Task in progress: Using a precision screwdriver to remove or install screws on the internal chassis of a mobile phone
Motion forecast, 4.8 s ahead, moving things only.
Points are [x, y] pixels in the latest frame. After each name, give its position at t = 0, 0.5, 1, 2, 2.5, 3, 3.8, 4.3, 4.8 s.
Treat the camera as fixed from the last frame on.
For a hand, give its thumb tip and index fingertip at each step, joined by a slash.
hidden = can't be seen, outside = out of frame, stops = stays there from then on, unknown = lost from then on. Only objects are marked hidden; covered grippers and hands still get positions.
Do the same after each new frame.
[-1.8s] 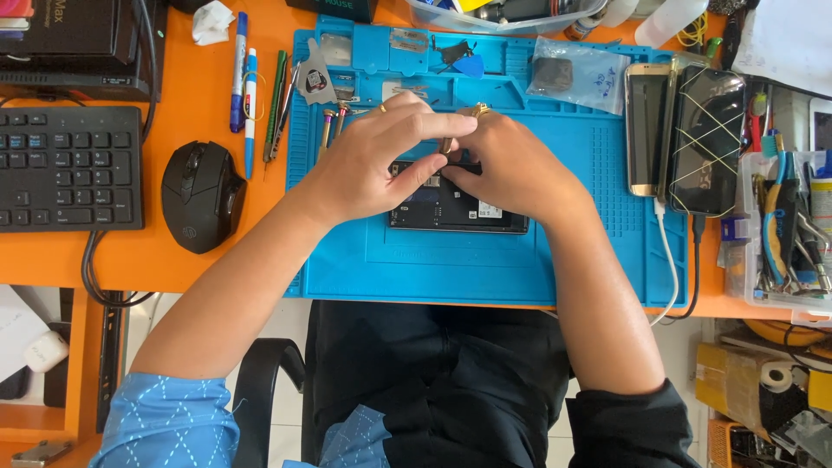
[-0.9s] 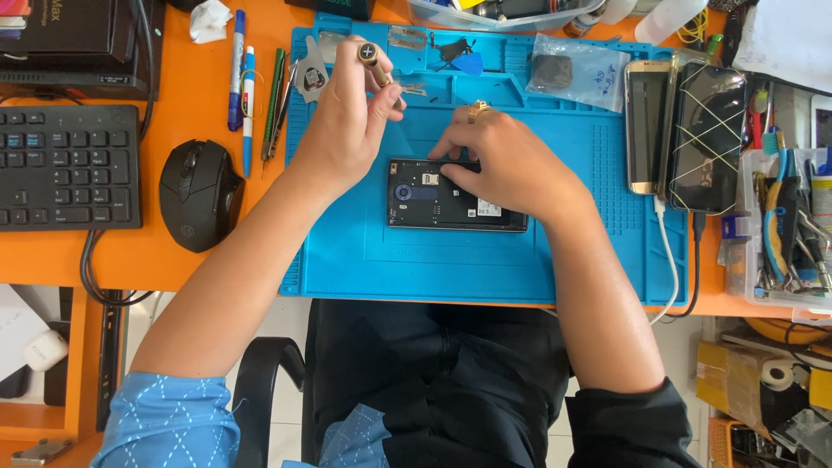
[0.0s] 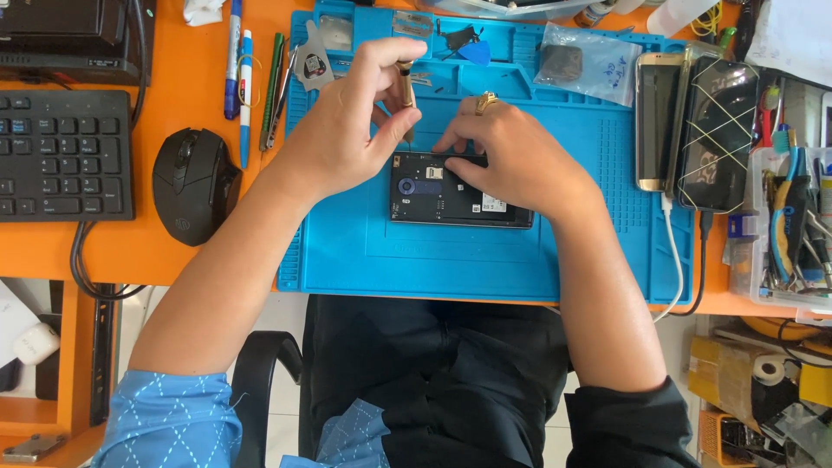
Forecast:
gold precision screwdriver: [408, 101] [408, 103] [410, 109] [416, 114] [377, 58] [376, 61] [393, 100] [401, 118] [396, 109]
left hand: [420, 118]/[418, 50] [420, 121]/[420, 53] [417, 125]/[429, 70] [415, 135]/[440, 71] [397, 73]/[384, 61] [393, 70]/[383, 68] [407, 123]/[406, 59] [410, 138]/[427, 86] [409, 132]/[412, 76]

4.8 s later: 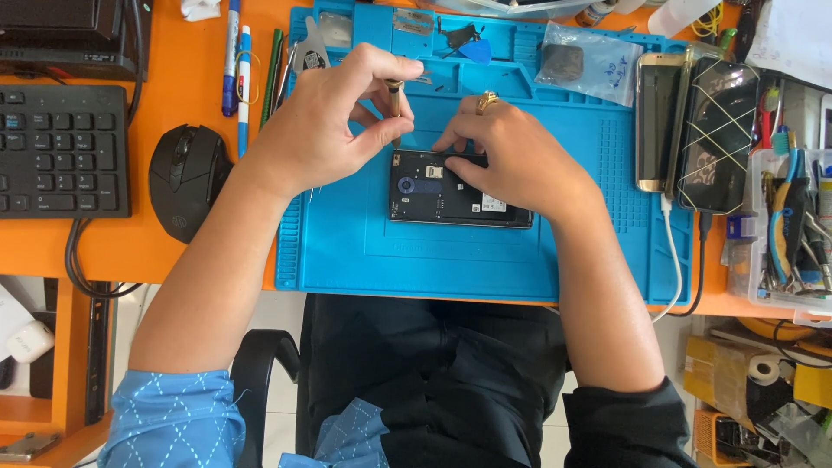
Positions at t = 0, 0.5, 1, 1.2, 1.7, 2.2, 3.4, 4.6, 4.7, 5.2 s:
gold precision screwdriver: [397, 107] [399, 114] [401, 116] [401, 111] [407, 120] [406, 108] [423, 111] [432, 134] [433, 140] [436, 141]
left hand: [410, 130]/[414, 73] [412, 134]/[424, 86] [413, 132]/[430, 87] [406, 123]/[431, 73] [412, 127]/[436, 94] [412, 129]/[431, 69] [431, 139]/[437, 68] [431, 145]/[454, 107] [436, 150]/[452, 113] [435, 158]/[461, 114]

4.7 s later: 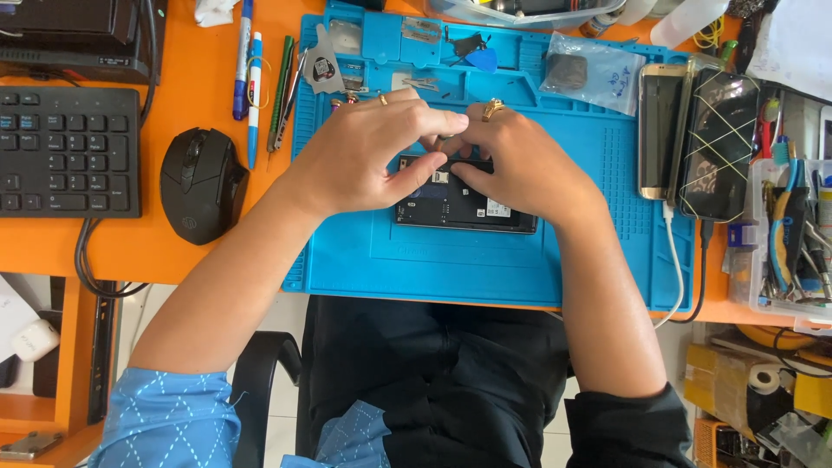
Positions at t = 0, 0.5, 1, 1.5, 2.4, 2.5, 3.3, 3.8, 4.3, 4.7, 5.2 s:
gold precision screwdriver: [441, 146] [444, 147] [446, 146] [439, 131] [381, 72] [380, 72] [443, 144] [453, 159] [453, 169] stops
left hand: [443, 156]/[460, 120] [442, 164]/[469, 122] [437, 165]/[472, 115] [439, 155]/[457, 92] [392, 66]/[385, 52] [391, 66]/[385, 54] [446, 161]/[449, 111] [454, 180]/[461, 131] [465, 189]/[464, 147] [460, 172]/[481, 150] [465, 184]/[482, 147]
right hand: [460, 168]/[447, 158] [461, 166]/[455, 160] [458, 169]/[451, 155] [458, 170]/[449, 157] [458, 168]/[448, 159] [458, 169]/[448, 159] [460, 165]/[465, 163] [456, 159]/[463, 163] [449, 164]/[449, 164] [463, 162]/[476, 166] [465, 163]/[470, 168]

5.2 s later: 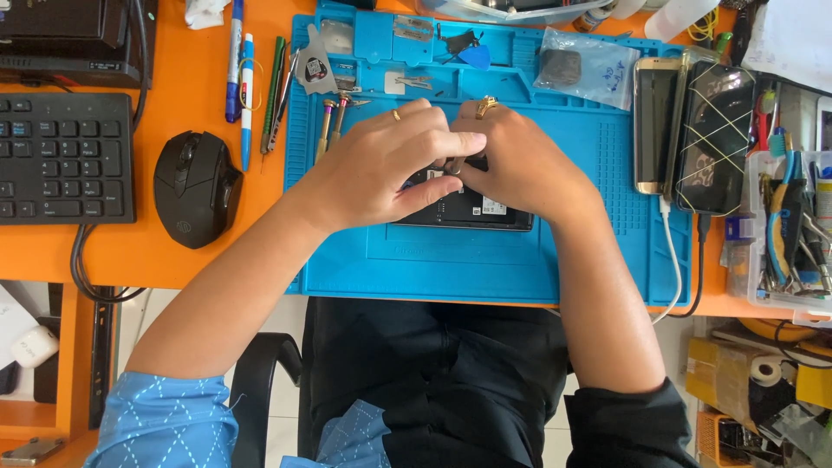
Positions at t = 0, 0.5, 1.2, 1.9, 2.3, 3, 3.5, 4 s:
gold precision screwdriver: [452, 169] [442, 129] [370, 58] [425, 117] [418, 159] [387, 184] [396, 196] [396, 190]
left hand: [459, 182]/[475, 144] [452, 159]/[452, 70] [388, 68]/[380, 59] [434, 144]/[437, 71] [424, 179]/[429, 125] [396, 198]/[386, 153] [403, 207]/[414, 179] [399, 200]/[417, 162]
right hand: [460, 161]/[465, 166] [450, 165]/[457, 157] [453, 166]/[443, 157] stops

